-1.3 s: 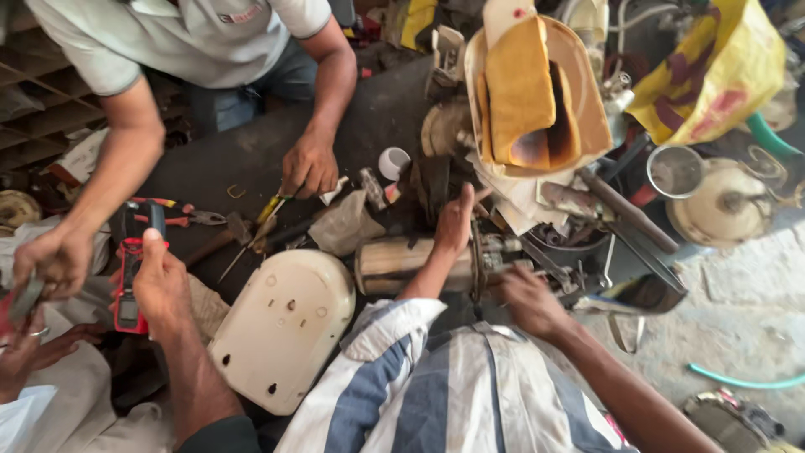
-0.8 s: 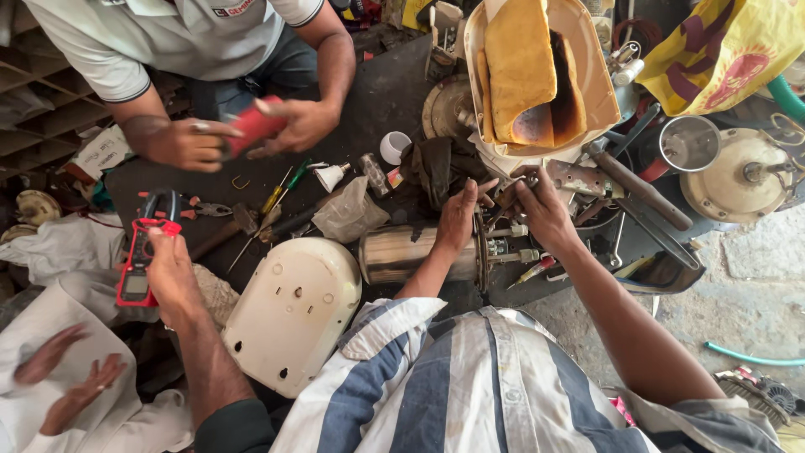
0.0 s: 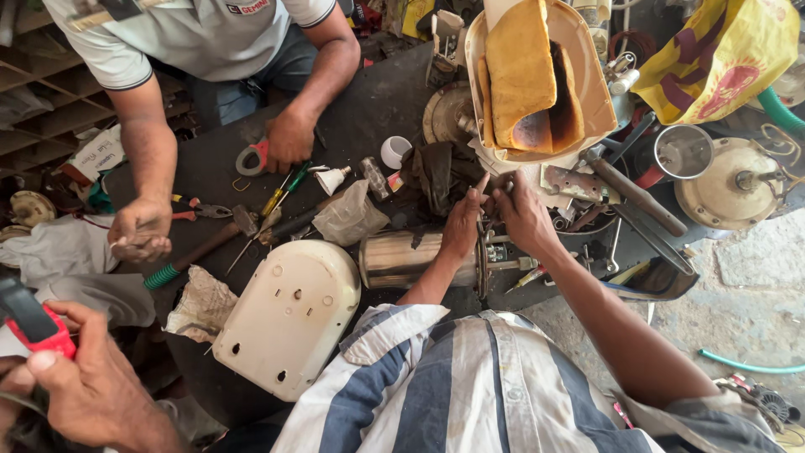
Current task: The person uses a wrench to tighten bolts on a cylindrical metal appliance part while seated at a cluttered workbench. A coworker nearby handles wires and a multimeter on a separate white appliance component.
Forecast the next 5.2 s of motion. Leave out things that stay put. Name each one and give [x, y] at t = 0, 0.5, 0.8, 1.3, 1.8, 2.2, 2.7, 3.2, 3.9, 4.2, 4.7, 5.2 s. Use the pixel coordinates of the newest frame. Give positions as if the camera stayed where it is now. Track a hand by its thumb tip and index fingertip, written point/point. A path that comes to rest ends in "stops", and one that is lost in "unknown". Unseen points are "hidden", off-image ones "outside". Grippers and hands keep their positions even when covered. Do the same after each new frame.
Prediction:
small metal wrench: [492, 216] [496, 251] [496, 251] [509, 218] [491, 211] [489, 216] [494, 250] [491, 245] [539, 243] [526, 250] hidden hidden
left hand: [473, 189]/[486, 174] [467, 181]/[486, 174] [463, 179]/[484, 173] [460, 180]/[482, 173] [461, 180]/[483, 174] [460, 180]/[482, 174] [458, 181]/[478, 175] [457, 176]/[479, 172] [457, 184]/[479, 176] [456, 189]/[480, 180] [458, 191]/[480, 180] [470, 187]/[490, 176]
right hand: [499, 191]/[502, 187] [515, 296]/[502, 288] [513, 286]/[506, 292] [532, 200]/[533, 198] [506, 173]/[501, 167] [501, 194]/[500, 191] [507, 296]/[506, 288] [502, 283]/[499, 280] [551, 275]/[545, 275] [528, 287]/[526, 280] [488, 242]/[487, 237] [487, 236]/[490, 227]

